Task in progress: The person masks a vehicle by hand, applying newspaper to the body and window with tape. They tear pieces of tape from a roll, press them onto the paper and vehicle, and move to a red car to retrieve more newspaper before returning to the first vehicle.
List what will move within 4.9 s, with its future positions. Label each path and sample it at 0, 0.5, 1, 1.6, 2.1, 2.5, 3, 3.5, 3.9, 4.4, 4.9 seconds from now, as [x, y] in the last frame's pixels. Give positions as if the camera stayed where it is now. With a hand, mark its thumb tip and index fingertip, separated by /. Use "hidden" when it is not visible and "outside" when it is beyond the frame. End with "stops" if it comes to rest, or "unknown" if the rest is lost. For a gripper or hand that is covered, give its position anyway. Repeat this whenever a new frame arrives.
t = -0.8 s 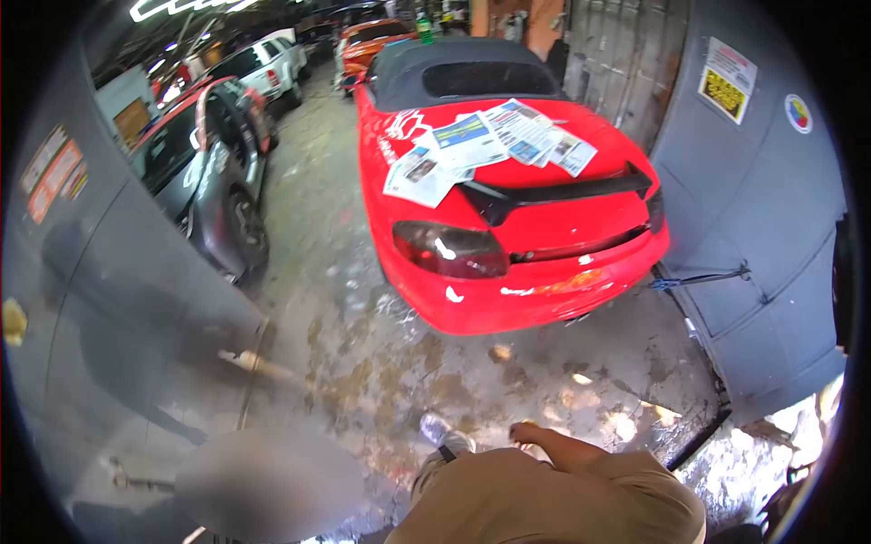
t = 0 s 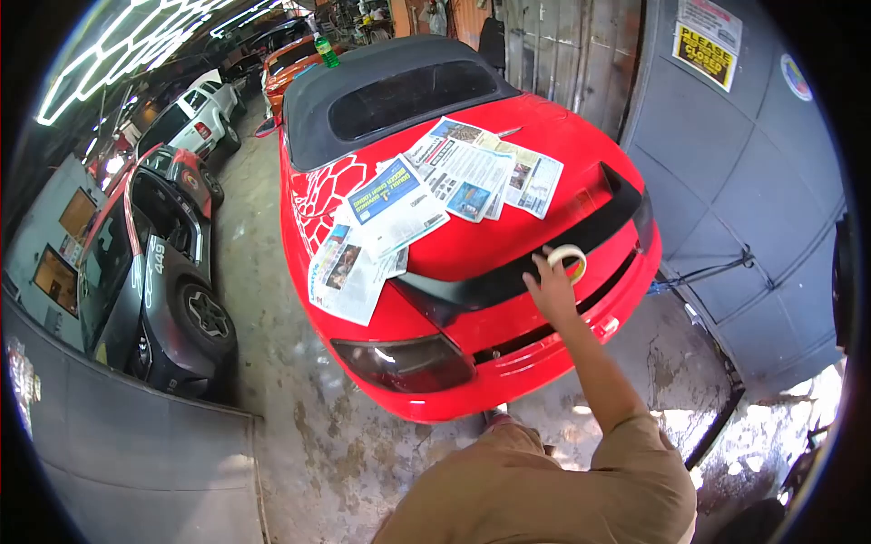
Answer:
roll of masking tape: [566, 265] [562, 216] [569, 123] [449, 175] outside outside outside hidden hidden hidden hidden
folded newspaper sheet: [514, 169] [512, 165] [521, 113] [406, 168] outside outside outside hidden hidden hidden hidden
left hand: [397, 488]/[394, 481] [431, 473]/[430, 475] [440, 466]/[439, 469] [393, 377]/[428, 366] outside outside outside unknown
right hand: [528, 278]/[537, 259] [537, 205]/[558, 202] [548, 114]/[551, 119] [433, 221]/[425, 215] outside outside outside outside unknown

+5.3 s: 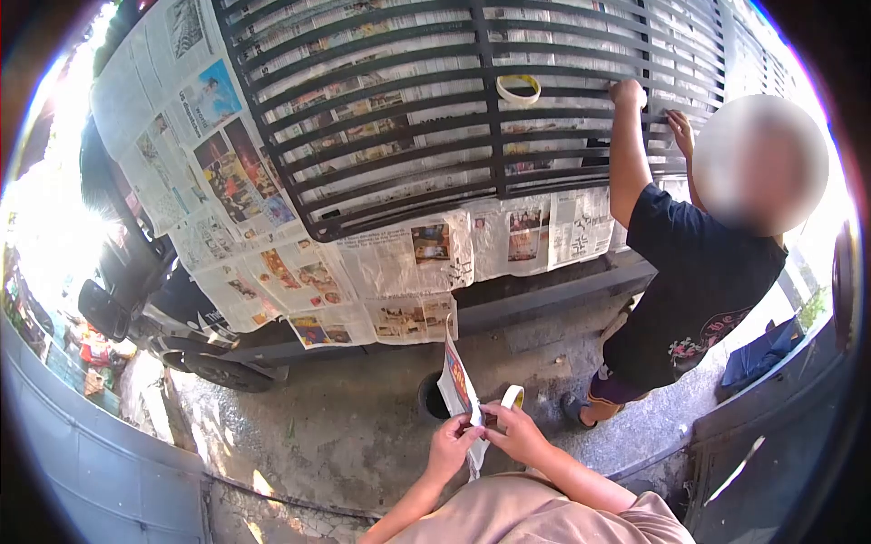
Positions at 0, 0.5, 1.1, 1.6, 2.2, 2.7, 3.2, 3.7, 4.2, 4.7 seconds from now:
folded newspaper sheet: [461, 394] [469, 392] [469, 391] [468, 388] [464, 388] [466, 390] [465, 387] [462, 380] [463, 379] [479, 384]

